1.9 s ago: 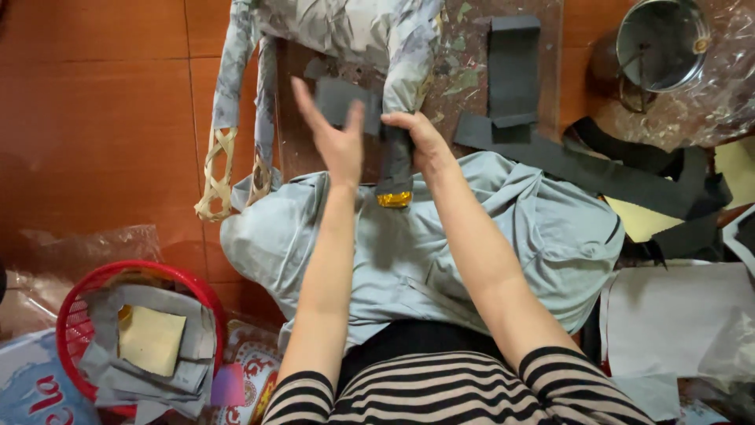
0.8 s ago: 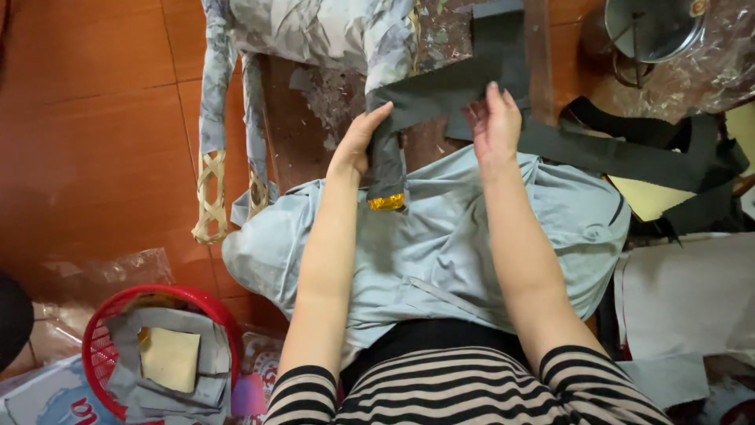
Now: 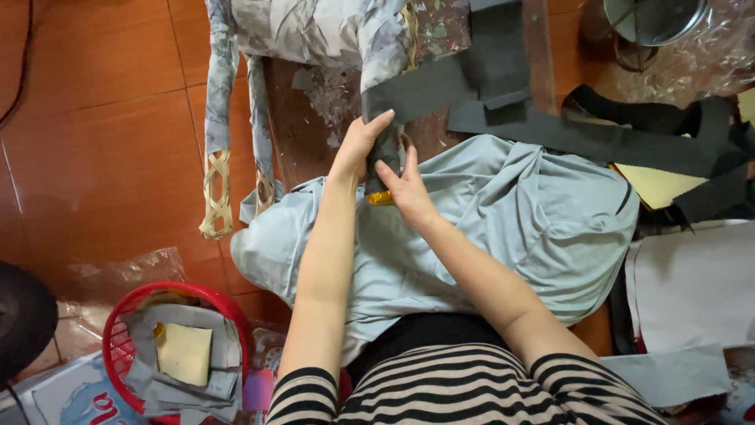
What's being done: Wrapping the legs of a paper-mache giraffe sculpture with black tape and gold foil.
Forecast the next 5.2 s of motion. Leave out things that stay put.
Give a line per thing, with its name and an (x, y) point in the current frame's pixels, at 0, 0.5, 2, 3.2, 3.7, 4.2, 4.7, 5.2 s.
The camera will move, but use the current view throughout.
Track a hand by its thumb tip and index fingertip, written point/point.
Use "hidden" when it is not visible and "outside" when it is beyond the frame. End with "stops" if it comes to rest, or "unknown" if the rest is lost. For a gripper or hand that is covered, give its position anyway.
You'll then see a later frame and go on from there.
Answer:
paper-mache giraffe sculpture: (321, 28) (319, 30) (304, 13) (293, 28) (295, 26) (302, 31) stops
short black paper strip: (415, 90) (394, 98) (370, 100) (373, 111) (363, 104) (340, 81) stops
thin glue brush: hidden hidden hidden (630, 13) (583, 54) (376, 87) (339, 119) (367, 77)
left hand: (391, 114)/(393, 123) (399, 119)/(370, 95) (324, 65)/(340, 82) (343, 61)/(337, 44) (339, 60)/(341, 42) (326, 69)/(335, 49) (311, 69)/(340, 55) (330, 75)/(340, 51)
right hand: (379, 162)/(398, 132) (400, 146)/(421, 117) (390, 59)/(365, 62) (617, 57)/(629, 41) (579, 92)/(567, 87) (434, 130)/(422, 106) (420, 153)/(395, 131) (447, 124)/(420, 102)

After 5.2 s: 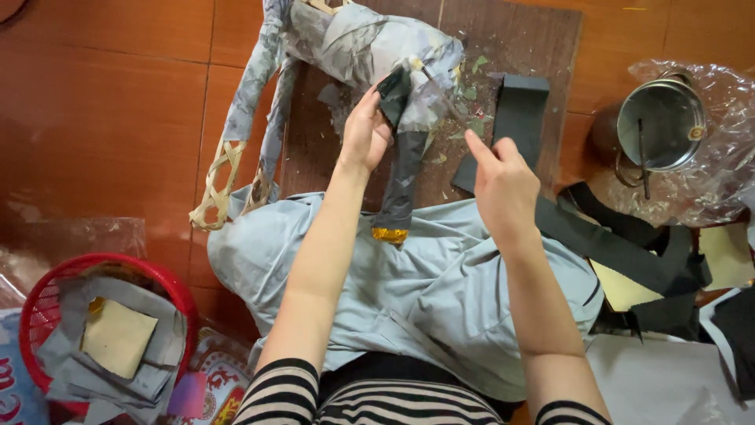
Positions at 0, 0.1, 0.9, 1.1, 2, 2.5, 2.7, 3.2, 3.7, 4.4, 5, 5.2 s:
paper-mache giraffe sculpture: (366, 47) (367, 48) (380, 51) (383, 51) (381, 54) (382, 55) (385, 50) (372, 41) (416, 17) (488, 1) stops
short black paper strip: (395, 97) (397, 97) (452, 99) (456, 109) (442, 106) (442, 105) (445, 111) (537, 146) stops
thin glue brush: (445, 100) (437, 109) (640, 163) stops
gold foil sheet with pale yellow back: (724, 255) (724, 255) (724, 255) (724, 255) (724, 255) (724, 255) (724, 255) (724, 255) (724, 255) (724, 255) (716, 222) outside
left hand: (376, 93)/(391, 76) (377, 92)/(391, 74) (414, 89)/(440, 85) (411, 80)/(442, 70) (414, 160)/(399, 132) (413, 185)/(408, 169) (417, 193)/(420, 188) (254, 219)/(257, 205) (257, 131)/(249, 106) (331, 179)/(328, 175) (351, 194)/(345, 192) (359, 191)/(353, 187)
right hand: (483, 164)/(466, 137) (479, 168)/(460, 142) (544, 135)/(554, 113) (439, 116)/(452, 105) (435, 95)/(448, 100) (456, 86)/(470, 75) (417, 87)/(471, 40) (426, 179)/(428, 170) (459, 131)/(453, 119) (649, 262)/(648, 261) (652, 211)/(666, 202) (701, 227)/(727, 223)

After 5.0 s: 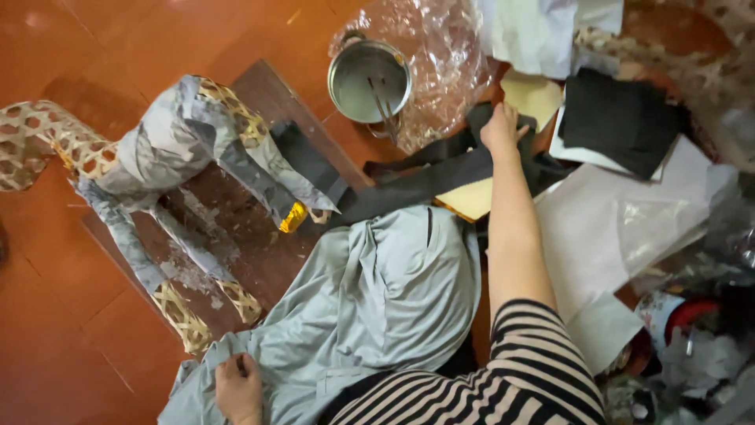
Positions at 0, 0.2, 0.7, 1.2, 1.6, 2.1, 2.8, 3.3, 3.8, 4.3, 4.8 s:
paper-mache giraffe sculpture: (159, 148) (159, 148) (159, 148) (159, 148) (159, 148) (159, 148) (203, 282) (202, 290) (207, 284) (211, 274) (184, 212)
gold foil sheet with pale yellow back: (531, 97) (523, 76) (311, 328) (276, 366) (246, 355) (210, 369) (253, 354) (260, 358) (255, 359) (256, 359) (250, 369)
left hand: (246, 354)/(242, 355) (251, 343)/(245, 344) (335, 350)/(312, 317) (272, 376)/(271, 355) (240, 362)/(249, 339) (244, 359)/(235, 351) (233, 326)/(230, 319) (254, 331)/(234, 313) (257, 324)/(246, 312) (260, 322)/(249, 307) (249, 335)/(246, 322)
right hand: (493, 122)/(498, 104) (517, 118)/(530, 99) (305, 376)/(294, 359) (305, 350)/(305, 336) (291, 318)/(279, 303) (240, 339)/(243, 337) (237, 335)/(240, 325) (299, 328)/(283, 322) (261, 338)/(264, 330) (260, 336)/(263, 333) (258, 343)/(258, 338)

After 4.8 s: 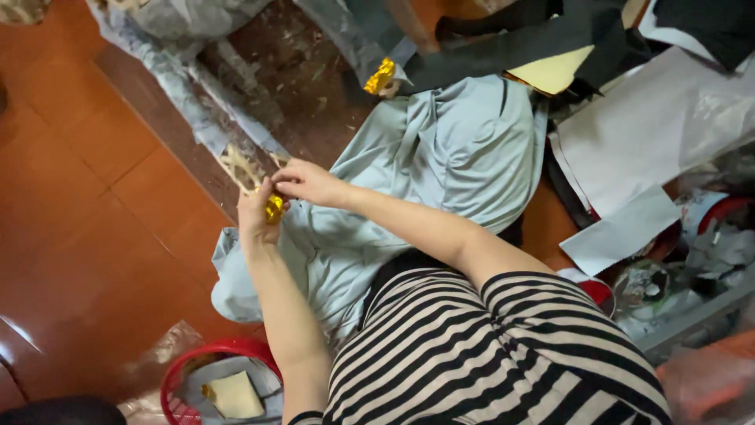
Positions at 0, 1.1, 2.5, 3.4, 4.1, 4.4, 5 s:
paper-mache giraffe sculpture: (189, 18) outside outside outside outside outside (195, 116)
long black paper strip: (490, 53) (512, 40) (445, 12) (457, 4) (437, 3) outside (297, 143)
gold foil sheet with pale yellow back: (274, 208) (276, 197) (275, 200) (277, 191) (279, 189) (281, 193) (285, 185)
left hand: (269, 178)/(263, 169) (273, 175)/(263, 155) (264, 170)/(254, 163) (267, 163)/(261, 156) (270, 161)/(262, 153) (271, 163)/(267, 159) (225, 195)/(247, 178)
right hand: (279, 187)/(277, 184) (424, 61)/(420, 43) (442, 25)/(448, 23) outside outside outside (266, 176)/(228, 175)

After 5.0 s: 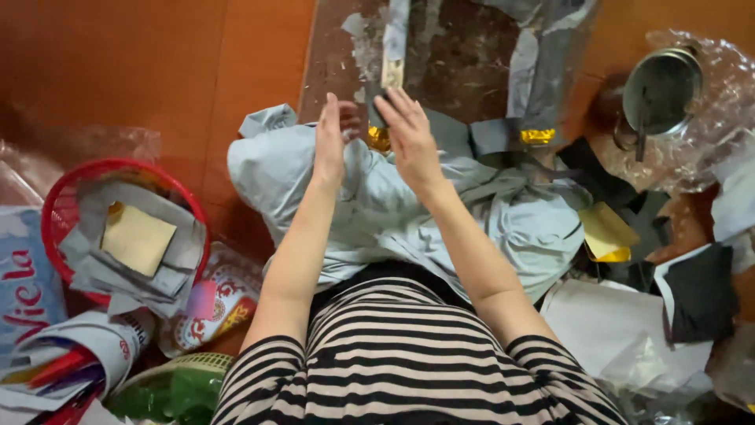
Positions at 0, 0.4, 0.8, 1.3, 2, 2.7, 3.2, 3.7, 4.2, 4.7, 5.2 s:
long black paper strip: (466, 136) (436, 138) (455, 132) (454, 130) (447, 121) (459, 134) (353, 111) (343, 102) (321, 23) (456, 63) (437, 114)
gold foil sheet with pale yellow back: (377, 138) (377, 138) (377, 138) (377, 138) (385, 138) (395, 138) (393, 151) stops
left hand: (329, 101)/(348, 106) (358, 115)/(358, 121) (357, 115)/(360, 123) (367, 121)/(369, 106) (400, 126)/(385, 108) (390, 112)/(386, 99) (338, 119)/(318, 92) (360, 127)/(374, 140) (384, 26)/(369, 38) (412, 106)/(411, 87) (400, 127)/(385, 101)
right hand: (396, 127)/(380, 98) (399, 150)/(398, 136) (415, 125)/(414, 125) (409, 127)/(412, 119) (444, 137)/(429, 145) (380, 97)/(378, 106) (386, 103)/(379, 90) (384, 101)/(376, 88) (387, 110)/(382, 97) (421, 103)/(415, 100) (478, 121)/(472, 118)

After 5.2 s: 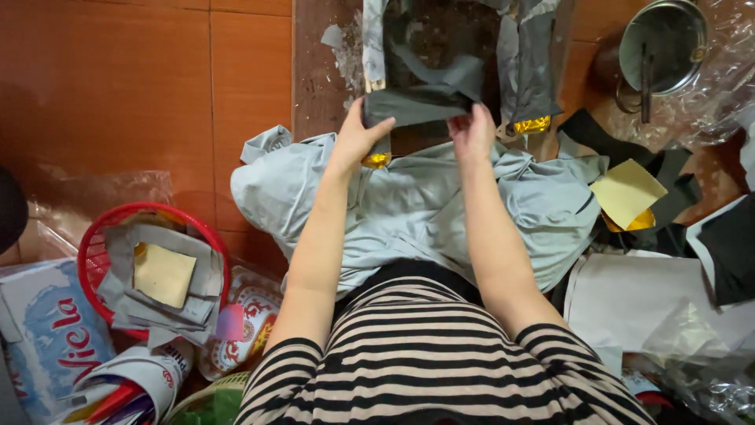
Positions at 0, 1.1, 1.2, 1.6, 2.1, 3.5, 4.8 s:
paper-mache giraffe sculpture: (374, 29) (377, 28) (376, 28) (377, 31) (376, 30) (371, 15) outside
long black paper strip: (431, 100) (447, 63) (466, 58) (436, 78) (424, 65) (297, 68) (314, 49)
left hand: (392, 120)/(374, 96) (395, 119)/(375, 94) (394, 120)/(375, 95) (395, 119)/(375, 97) (393, 116)/(372, 88) (458, 49)/outside (371, 82)/(300, 43)
right hand: (475, 101)/(468, 99) (475, 77)/(476, 74) (491, 83)/(492, 79) (480, 103)/(461, 97) (375, 85)/(366, 101) (381, 80)/(380, 80) (374, 76)/(367, 73)

